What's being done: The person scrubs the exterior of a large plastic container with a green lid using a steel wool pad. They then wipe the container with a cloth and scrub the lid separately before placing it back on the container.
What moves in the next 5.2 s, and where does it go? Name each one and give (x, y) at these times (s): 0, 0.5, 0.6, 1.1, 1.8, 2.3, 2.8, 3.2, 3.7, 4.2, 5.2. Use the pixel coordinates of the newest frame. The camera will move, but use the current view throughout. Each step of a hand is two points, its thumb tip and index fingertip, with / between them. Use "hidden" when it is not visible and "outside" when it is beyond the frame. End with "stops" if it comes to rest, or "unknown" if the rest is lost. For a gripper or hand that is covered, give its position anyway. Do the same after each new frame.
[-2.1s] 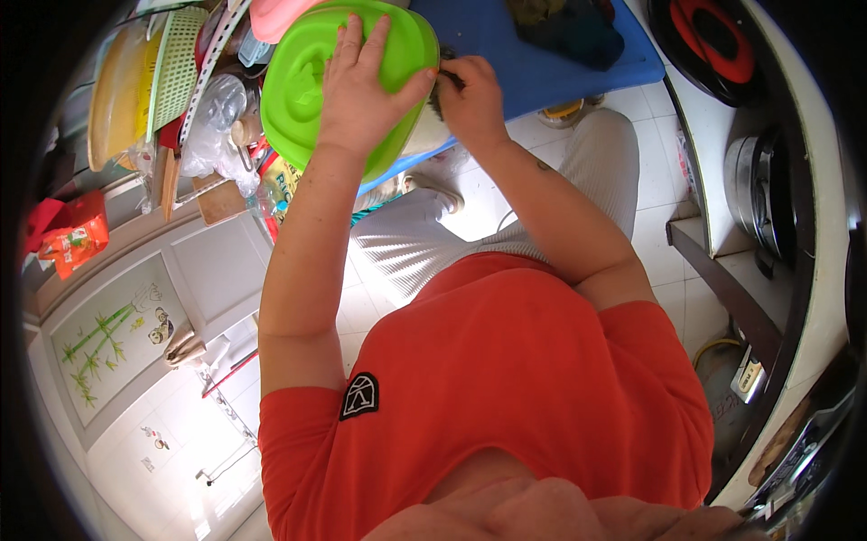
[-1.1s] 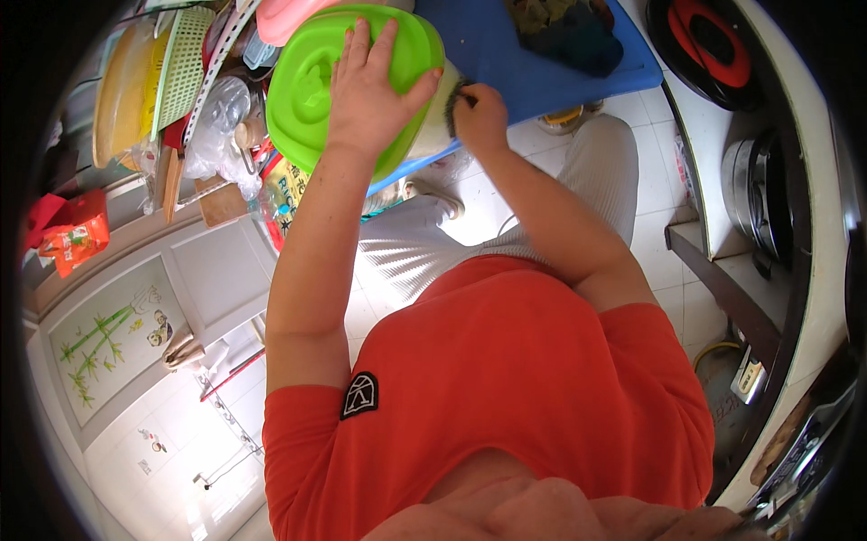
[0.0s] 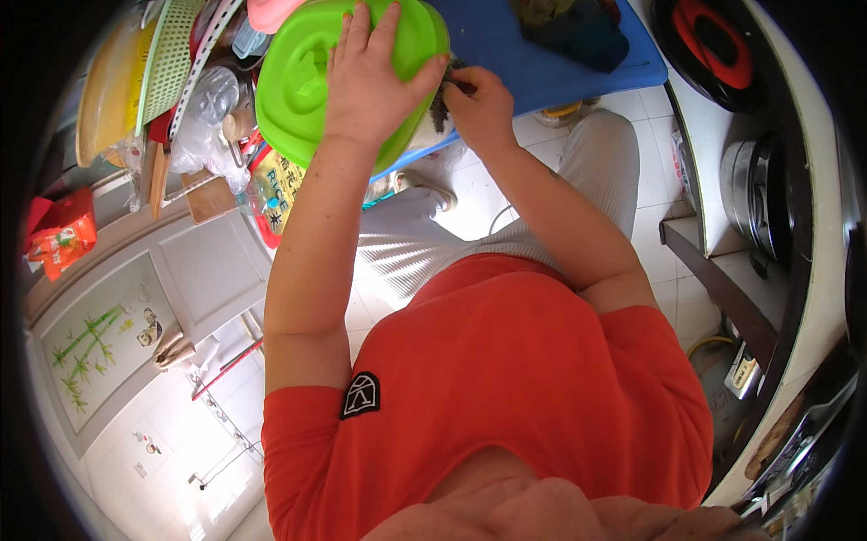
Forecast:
steel wool pad: (443, 100) (450, 74) (461, 67) (461, 85) (448, 65) (443, 104) (442, 93) (420, 141) (433, 134) (440, 139) (462, 112)
right hand: (450, 87)/(452, 78) (457, 64)/(454, 52) (466, 62)/(461, 51) (465, 74)/(465, 68) (449, 59)/(444, 48) (445, 102)/(450, 91) (438, 81)/(441, 71) (424, 130)/(429, 118) (435, 137)/(443, 126) (440, 138)/(448, 132) (466, 104)/(470, 99)

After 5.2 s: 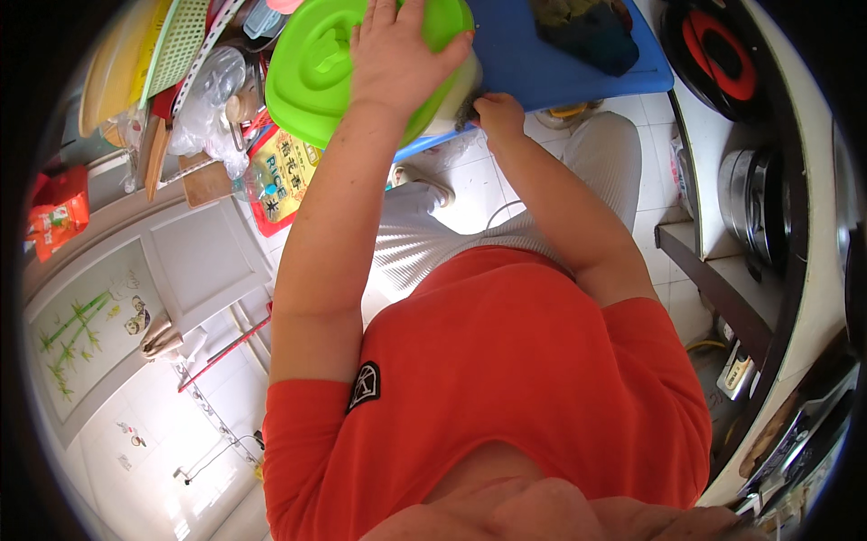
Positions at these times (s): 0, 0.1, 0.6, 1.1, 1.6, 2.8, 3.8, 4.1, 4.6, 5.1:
plastic container with green lid: (374, 64) (372, 69) (369, 74) (373, 67) (366, 67) (361, 82) (359, 90) (361, 83) (364, 83) (371, 73)
steel wool pad: (467, 110) (453, 101) (457, 78) (462, 117) (462, 107) (431, 137) (452, 137) (474, 114) (474, 107) (466, 119)
left hand: (462, 41)/outside (455, 45)/outside (446, 47)/outside (455, 40)/outside (371, 76)/(366, 41) (384, 68)/(372, 36) (372, 76)/(365, 43) (368, 75)/(366, 40) (357, 83)/(362, 45) (357, 85)/(364, 50)
right hand: (472, 101)/(476, 97) (457, 98)/(459, 90) (463, 77)/(460, 56) (466, 115)/(469, 105) (466, 106)/(473, 94) (437, 128)/(443, 119) (459, 127)/(465, 121) (485, 101)/(491, 101) (481, 97)/(485, 92) (473, 113)/(473, 106)

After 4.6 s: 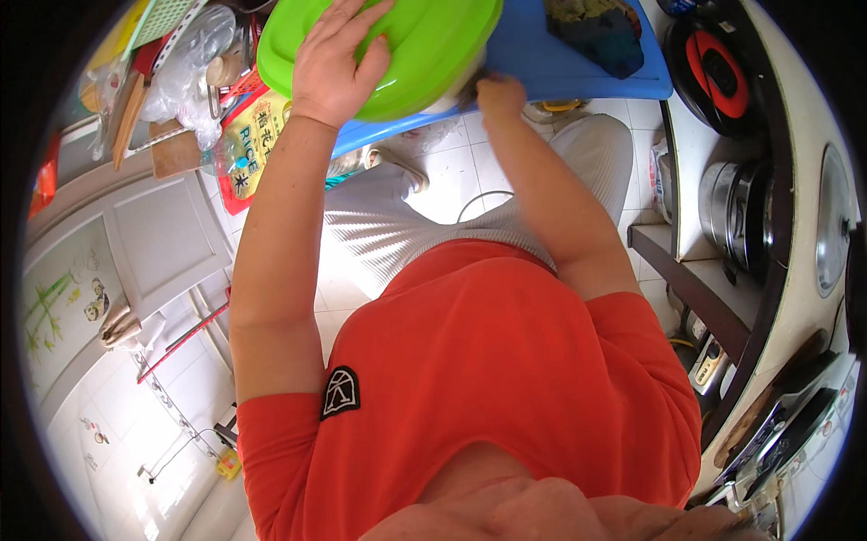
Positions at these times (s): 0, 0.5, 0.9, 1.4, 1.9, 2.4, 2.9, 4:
plastic container with green lid: (382, 39) (390, 31) (394, 28) (393, 27) (391, 22) (389, 24) (384, 23) (354, 45)
steel wool pad: (471, 89) (463, 99) (488, 38) (486, 31) (480, 61) (540, 34) stops
dark blue patterned cloth: (596, 31) (596, 31) (596, 31) (596, 31) (596, 31) (596, 31) (596, 15) (390, 16)
left hand: (374, 38)/outside (372, 41)/(388, 6) (370, 37)/(389, 3) (371, 36)/(392, 3) (367, 41)/(386, 5) (367, 40)/(386, 5) (367, 41)/(387, 6) (360, 55)/(336, 29)
right hand: (480, 81)/(484, 77) (470, 95)/(471, 89) (490, 45)/(489, 36) (487, 36)/(487, 27) (479, 62)/(480, 51) (526, 27)/(535, 11) outside outside

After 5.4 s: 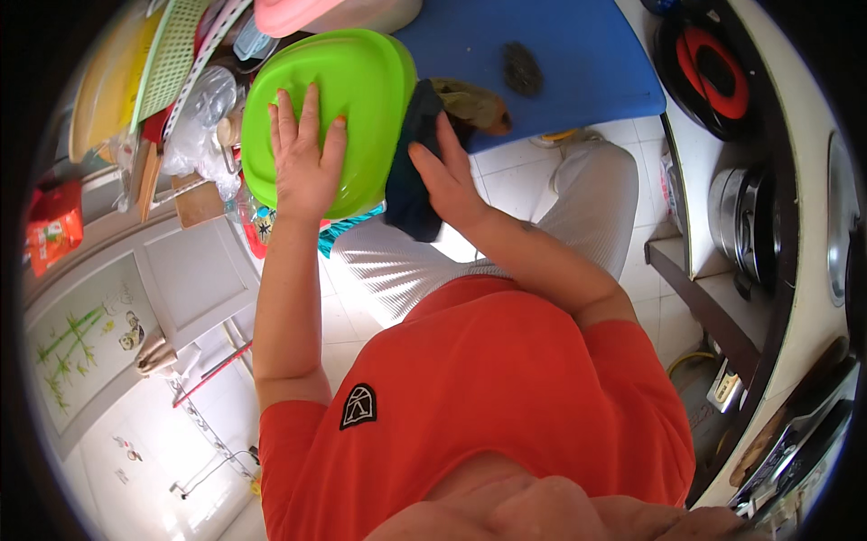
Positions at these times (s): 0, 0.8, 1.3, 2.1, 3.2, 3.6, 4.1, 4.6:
plastic container with green lid: (333, 123) (324, 115) (318, 110) (313, 99) (317, 119) (322, 115) (319, 122) (315, 129)
dark blue patterned cloth: (433, 149) (425, 136) (423, 77) (412, 112) (418, 124) (425, 120) (436, 169) (366, 283)
right hand: (414, 150)/(429, 110) (396, 148)/(411, 120) (410, 52)/(404, 53) (389, 97)/(393, 70) (409, 125)/(410, 112) (417, 102)/(418, 98) (437, 137)/(432, 138) (393, 291)/(387, 271)

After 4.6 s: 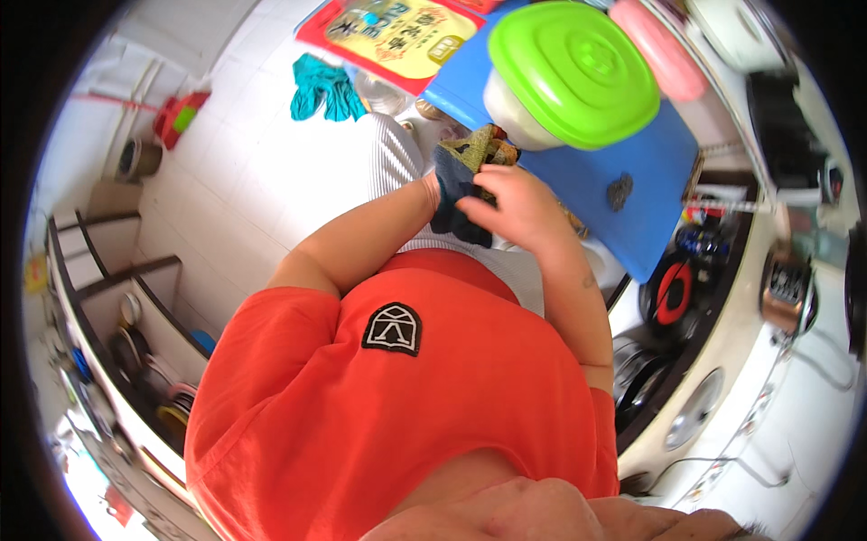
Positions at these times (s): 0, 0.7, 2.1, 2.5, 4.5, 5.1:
plastic container with green lid: (569, 78) (559, 69) (562, 76) (568, 78) (580, 100) (582, 98)
dark blue patterned cloth: (470, 179) (497, 101) (505, 93) (516, 143) (499, 126) (541, 57)
left hand: (484, 144)/(503, 135) (499, 82)/(500, 68) (516, 80)/(518, 77) (533, 155)/(535, 141) (509, 110)/(510, 94) (545, 59)/(547, 56)
right hand: (471, 207)/(478, 189) (545, 56)/(573, 41) (555, 65)/(584, 50) (556, 61)/(585, 48) (598, 111)/(604, 101) (587, 97)/(598, 92)

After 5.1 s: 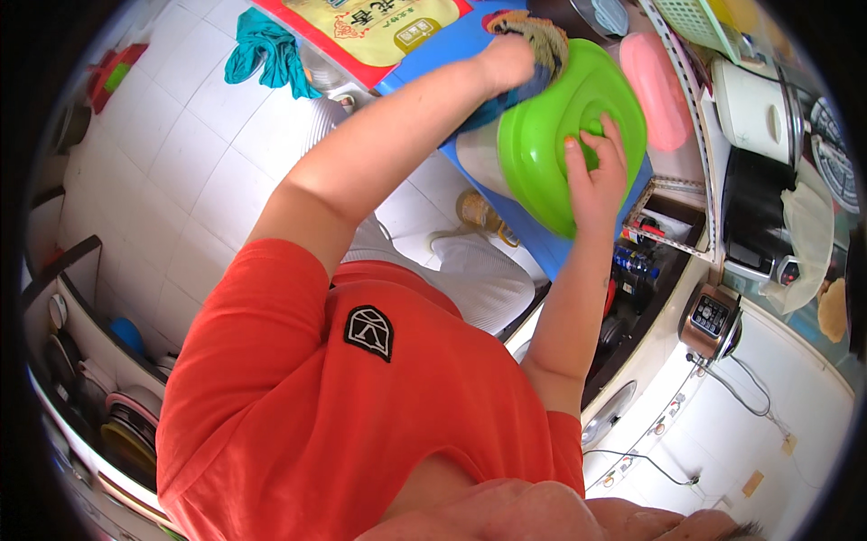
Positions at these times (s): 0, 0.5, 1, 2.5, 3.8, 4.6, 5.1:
plastic container with green lid: (562, 138) (574, 140) (570, 141) (572, 153) (578, 145) (555, 137) (553, 140)
dark blue patterned cloth: (522, 65) (484, 118) (443, 124) (437, 53) stops
left hand: (526, 68)/(527, 63) (500, 127)/(508, 109) (471, 95)/(481, 80) (473, 111)/(477, 113) (496, 169)/(504, 157) (517, 196)/(528, 183) (513, 167)/(519, 182)
right hand: (569, 141)/(582, 135) (566, 128)/(580, 126) (632, 198)/(640, 193) (569, 247)/(565, 220) (606, 178)/(623, 174) (606, 114)/(612, 129) (621, 97)/(626, 104)

